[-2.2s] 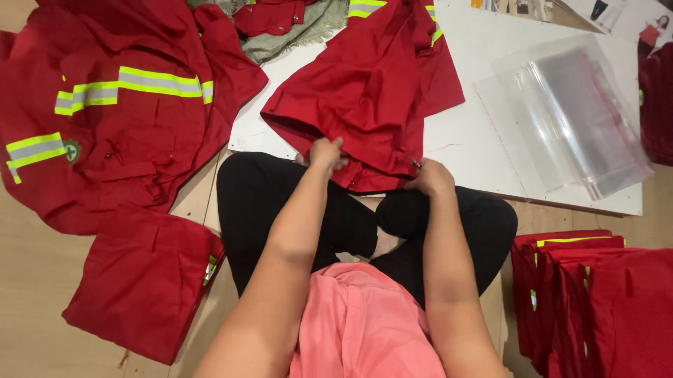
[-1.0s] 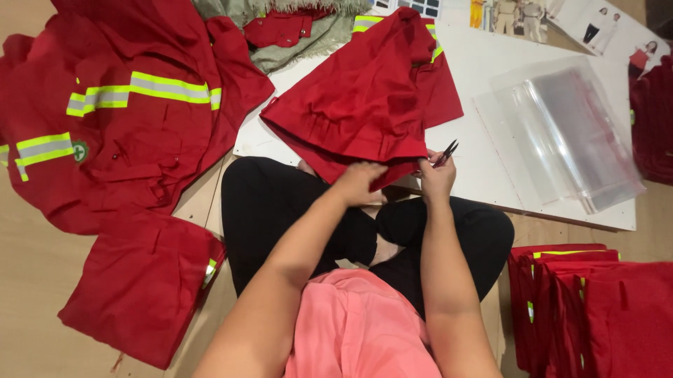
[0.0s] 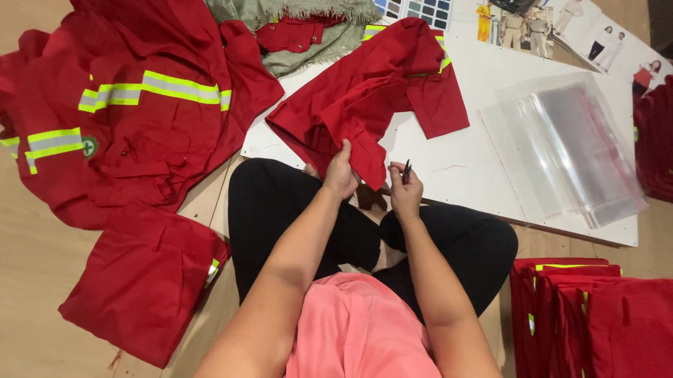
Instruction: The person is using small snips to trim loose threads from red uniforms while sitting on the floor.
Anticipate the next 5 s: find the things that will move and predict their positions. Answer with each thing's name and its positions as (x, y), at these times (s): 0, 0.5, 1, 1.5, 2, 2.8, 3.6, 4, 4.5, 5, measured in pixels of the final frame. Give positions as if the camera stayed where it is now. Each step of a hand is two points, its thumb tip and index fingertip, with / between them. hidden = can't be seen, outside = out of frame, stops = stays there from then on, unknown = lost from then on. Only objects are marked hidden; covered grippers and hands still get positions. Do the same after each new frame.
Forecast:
small black thread snips: (406, 172) (394, 174) (417, 173) (392, 169) (387, 172) (384, 172) (386, 180) (443, 173) (396, 174) (390, 176)
left hand: (344, 140)/(359, 137) (378, 175)/(379, 157) (364, 164)/(365, 150) (371, 162)/(362, 138) (373, 166)/(364, 141) (371, 166)/(366, 141) (377, 174)/(373, 146) (366, 165)/(359, 133) (364, 164)/(358, 134) (368, 156)/(366, 156)
right hand: (394, 168)/(392, 164) (382, 170)/(386, 164) (406, 165)/(403, 170) (390, 174)/(397, 164) (387, 177)/(391, 169) (384, 178)/(385, 173) (378, 176)/(383, 171) (438, 161)/(430, 170) (385, 170)/(391, 158) (380, 174)/(386, 171)

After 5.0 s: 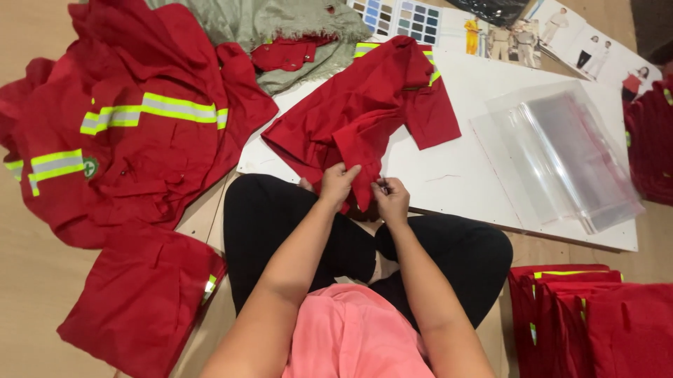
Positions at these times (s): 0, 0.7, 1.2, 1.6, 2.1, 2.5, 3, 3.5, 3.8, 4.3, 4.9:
small black thread snips: (383, 185) (366, 189) (369, 188) (362, 186) (365, 184) (375, 178) (376, 179) (376, 183) (390, 182) (399, 179) (407, 179)
left hand: (361, 167)/(359, 167) (362, 173)/(355, 188) (351, 171)/(347, 186) (353, 182)/(348, 188) (348, 185)/(343, 168) (346, 179)/(352, 166) (357, 179)/(351, 182) (319, 156)/(318, 162) (331, 155)/(335, 163) (366, 178)/(346, 156) (351, 169)/(334, 154)
right hand: (373, 184)/(378, 181) (377, 183)/(368, 182) (370, 183)/(371, 185) (370, 186)/(366, 183) (368, 186)/(368, 183) (367, 179)/(375, 178) (365, 182)/(365, 180) (366, 185)/(368, 181) (379, 183)/(378, 178) (387, 178)/(391, 169) (392, 178)/(391, 186)

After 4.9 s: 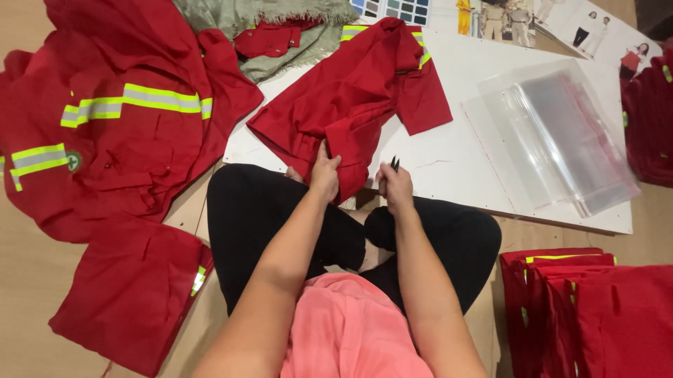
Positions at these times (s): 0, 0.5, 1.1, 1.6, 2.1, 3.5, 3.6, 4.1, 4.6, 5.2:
red trousers with reflective stripes: (350, 100) (348, 101) (342, 101) (341, 99) (341, 100) (359, 122) (357, 119) (371, 118) (373, 120) (367, 120)
small black thread snips: (394, 166) (362, 177) (425, 166) (426, 167) (411, 132) (384, 158) (405, 160) (420, 161) (415, 150) (411, 157)
left hand: (338, 155)/(321, 139) (337, 153)/(320, 134) (308, 145)/(293, 130) (303, 145)/(291, 131) (305, 149)/(286, 135) (368, 142)/(367, 142) (362, 134)/(363, 135) (365, 149)/(367, 155) (370, 154)/(374, 160) (377, 150)/(370, 154)
right hand: (380, 165)/(379, 174) (347, 173)/(354, 171) (410, 175)/(437, 150) (413, 168)/(417, 163) (401, 126)/(405, 125) (377, 156)/(376, 159) (393, 151)/(390, 156) (409, 152)/(413, 151) (401, 147)/(409, 150) (401, 145)/(404, 151)

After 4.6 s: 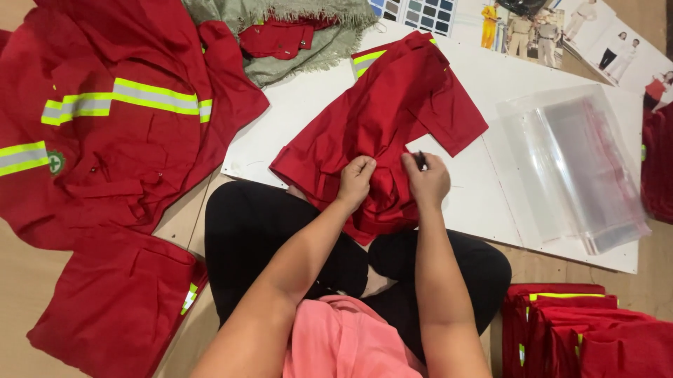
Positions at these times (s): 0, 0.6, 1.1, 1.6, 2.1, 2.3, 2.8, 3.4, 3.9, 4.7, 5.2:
small black thread snips: (421, 161) (418, 169) (416, 171) (408, 185) (427, 179) (412, 185) (414, 184) (422, 181) (408, 170) (405, 171) (401, 174)
left hand: (373, 162)/(377, 168) (383, 159)/(374, 162) (382, 158)/(383, 169) (391, 163)/(382, 185) (387, 164)/(385, 180) (387, 165)/(387, 175) (382, 165)/(382, 169) (376, 157)/(381, 162) (374, 156)/(376, 152) (376, 157)/(378, 152) (384, 168)/(389, 152)
right hand: (406, 156)/(414, 159) (408, 157)/(410, 163) (408, 159)/(413, 164) (397, 171)/(399, 172) (413, 167)/(408, 172) (400, 171)/(399, 170) (405, 169)/(402, 176) (410, 181)/(406, 173) (408, 181)/(411, 160) (404, 177)/(412, 169) (393, 168)/(398, 164)

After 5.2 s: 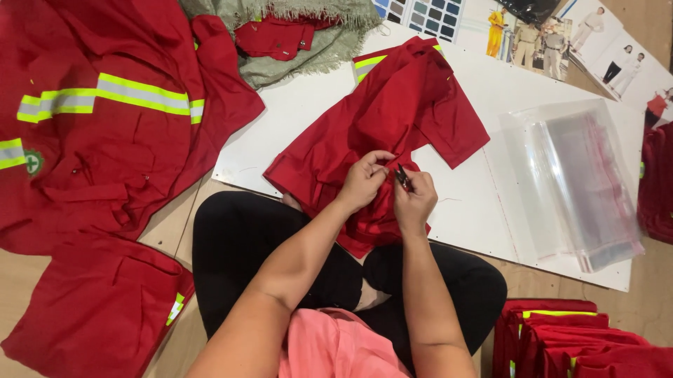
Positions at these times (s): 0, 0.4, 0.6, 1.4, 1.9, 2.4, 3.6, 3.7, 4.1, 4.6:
small black thread snips: (404, 180) (430, 175) (413, 188) (401, 178) (420, 172) (415, 175) (411, 190) (405, 190) (416, 177) (402, 181)
left hand: (386, 172)/(392, 156) (380, 172)/(394, 167) (395, 185)/(401, 172) (386, 168)/(387, 168) (382, 165)/(383, 159) (386, 175)/(378, 141) (395, 189)/(405, 179) (396, 189)/(403, 179) (391, 176)/(395, 175) (389, 173)/(391, 172)
right hand: (396, 173)/(401, 170) (416, 172)/(414, 175) (401, 176)/(401, 180) (400, 187)/(406, 176) (417, 176)/(416, 174) (396, 181)/(407, 177) (406, 185)/(405, 186) (405, 186)/(405, 185) (409, 188)/(419, 171) (402, 191)/(411, 179)

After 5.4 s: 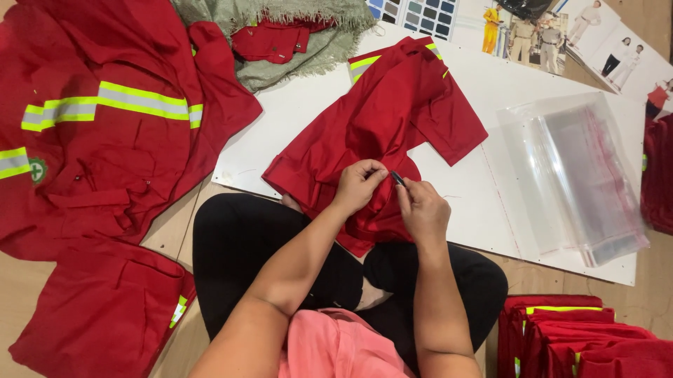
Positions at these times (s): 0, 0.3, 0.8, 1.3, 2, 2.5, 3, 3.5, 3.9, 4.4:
small black thread snips: (399, 180) (427, 172) (401, 183) (401, 180) (394, 181) (447, 174) (398, 173) (399, 172) (501, 182) hidden
left hand: (386, 173)/(387, 172) (370, 157)/(376, 157) (388, 171)/(386, 171) (387, 172)/(384, 175) (385, 171)/(383, 174) (368, 155)/(359, 146) (368, 166)/(372, 170) (370, 166)/(374, 171) (375, 183)/(379, 171) (322, 151)/(298, 138)
right hand: (400, 187)/(404, 180) (424, 179)/(425, 172) (402, 192)/(409, 183) (401, 189)/(408, 180) (396, 191)/(402, 183) (438, 172)/(434, 169) (386, 181)/(389, 177) (390, 183)/(391, 178) (484, 175)/(493, 169) (397, 189)/(414, 163)

